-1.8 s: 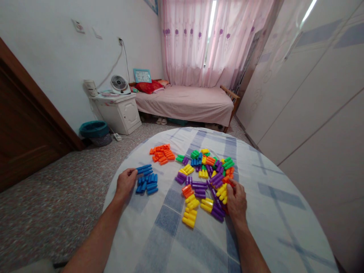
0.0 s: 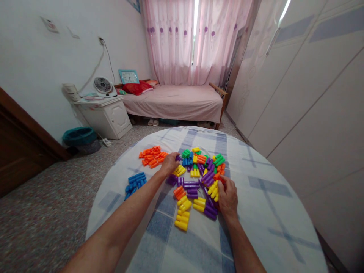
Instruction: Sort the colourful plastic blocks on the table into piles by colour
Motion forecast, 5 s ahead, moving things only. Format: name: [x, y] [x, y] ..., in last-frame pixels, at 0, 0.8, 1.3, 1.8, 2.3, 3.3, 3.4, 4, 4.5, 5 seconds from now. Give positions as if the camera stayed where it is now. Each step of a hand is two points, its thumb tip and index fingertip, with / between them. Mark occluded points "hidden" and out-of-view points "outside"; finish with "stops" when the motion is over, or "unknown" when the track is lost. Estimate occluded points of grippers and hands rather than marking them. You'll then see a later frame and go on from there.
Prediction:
green plastic block: hidden hidden [178, 161] [195, 174] [191, 177] stops
left hand: [177, 162]/[181, 156] [182, 165]/[186, 160] [177, 165]/[181, 163] [190, 174]/[194, 165] [182, 182]/[182, 175] [177, 177]/[184, 176] [178, 177]/[185, 177] [168, 172]/[175, 171] [184, 179]/[188, 179] [179, 176]/[183, 175]
right hand: [221, 183]/[219, 177] [221, 182]/[219, 176] [221, 183]/[219, 177] [221, 182]/[219, 176] [222, 182]/[219, 177] [211, 187]/[210, 180] stops

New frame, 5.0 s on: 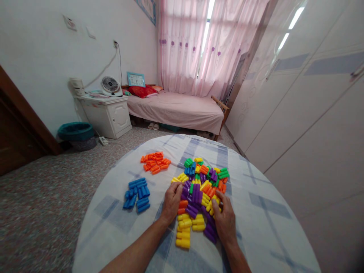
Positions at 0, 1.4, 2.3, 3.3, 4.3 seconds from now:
orange plastic block: [183, 207] [183, 208] [158, 158] hidden hidden
left hand: [183, 186]/[186, 186] [185, 204]/[188, 199] [156, 159]/[158, 155] [203, 184]/[204, 182] [180, 158]/[182, 157]

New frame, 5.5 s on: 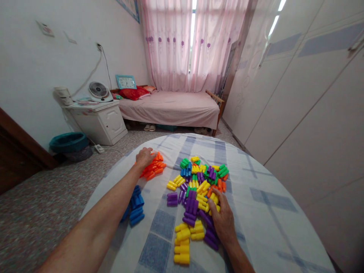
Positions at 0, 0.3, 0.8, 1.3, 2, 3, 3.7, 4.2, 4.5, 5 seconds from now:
orange plastic block: hidden hidden hidden [202, 168] [151, 157] hidden hidden hidden hidden hidden
yellow plastic block: [214, 202] [214, 202] [214, 202] [214, 202] [214, 202] [214, 202] [214, 202] [214, 205] [215, 206] [222, 208]
left hand: [157, 154]/[152, 153] [170, 153]/[169, 151] [202, 168]/[197, 165] [199, 168]/[200, 166] [149, 157]/[152, 155] [178, 200]/[181, 193] [187, 209]/[190, 199] [182, 200]/[186, 195] [181, 195]/[185, 192] [180, 195]/[185, 192]
right hand: [211, 199]/[212, 190] [211, 199]/[212, 190] [211, 199]/[211, 190] [211, 199]/[211, 190] [211, 199]/[212, 190] [213, 199]/[213, 191] [213, 199]/[212, 190] [214, 200]/[214, 192] [219, 198]/[218, 191] [221, 178]/[223, 167]

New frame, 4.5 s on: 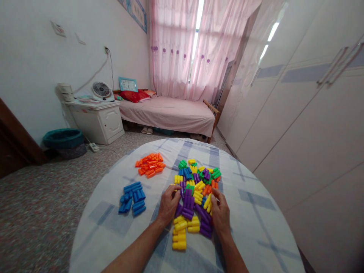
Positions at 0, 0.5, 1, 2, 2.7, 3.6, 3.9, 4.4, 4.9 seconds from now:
green plastic block: [216, 174] [216, 174] [217, 175] hidden [235, 187] stops
green plastic block: hidden hidden [210, 182] [210, 182] [210, 182] [208, 182] [205, 182] [232, 179] [238, 184]
yellow plastic block: [208, 203] [214, 205] [214, 205] [214, 205] [214, 205] [218, 213] stops
right hand: [212, 195]/[212, 190] [214, 179]/[216, 170] [219, 179]/[218, 174] [212, 187]/[213, 178] [239, 187]/[241, 185] [210, 185]/[212, 176] [212, 185]/[211, 181] [238, 182]/[240, 179] [243, 186]/[246, 185]

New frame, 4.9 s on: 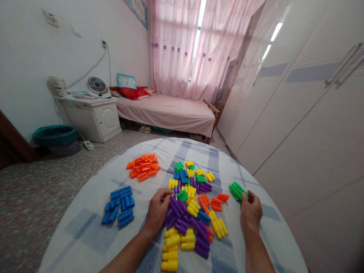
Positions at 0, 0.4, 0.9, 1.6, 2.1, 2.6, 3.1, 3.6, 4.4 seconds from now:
green plastic block: [201, 179] [201, 179] [200, 179] [211, 179] [238, 191] stops
right hand: [244, 193]/[248, 191] [234, 188]/[235, 182] [202, 184]/[201, 176] [212, 182]/[212, 180] [245, 199]/[245, 197] [246, 201]/[246, 199] [246, 202]/[246, 199] [245, 202]/[245, 198] [243, 204]/[242, 199]

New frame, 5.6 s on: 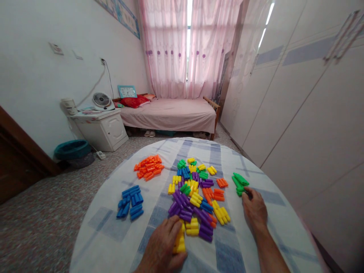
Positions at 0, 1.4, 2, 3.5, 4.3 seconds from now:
yellow plastic blocks: [179, 242] [177, 183] [173, 187] stops
orange plastic block: [208, 195] [208, 195] [208, 195] [156, 160] hidden
left hand: [179, 250]/[184, 226] [179, 186]/[180, 176] [205, 231]/[211, 222] [153, 161]/[155, 157] [226, 195]/[225, 192]

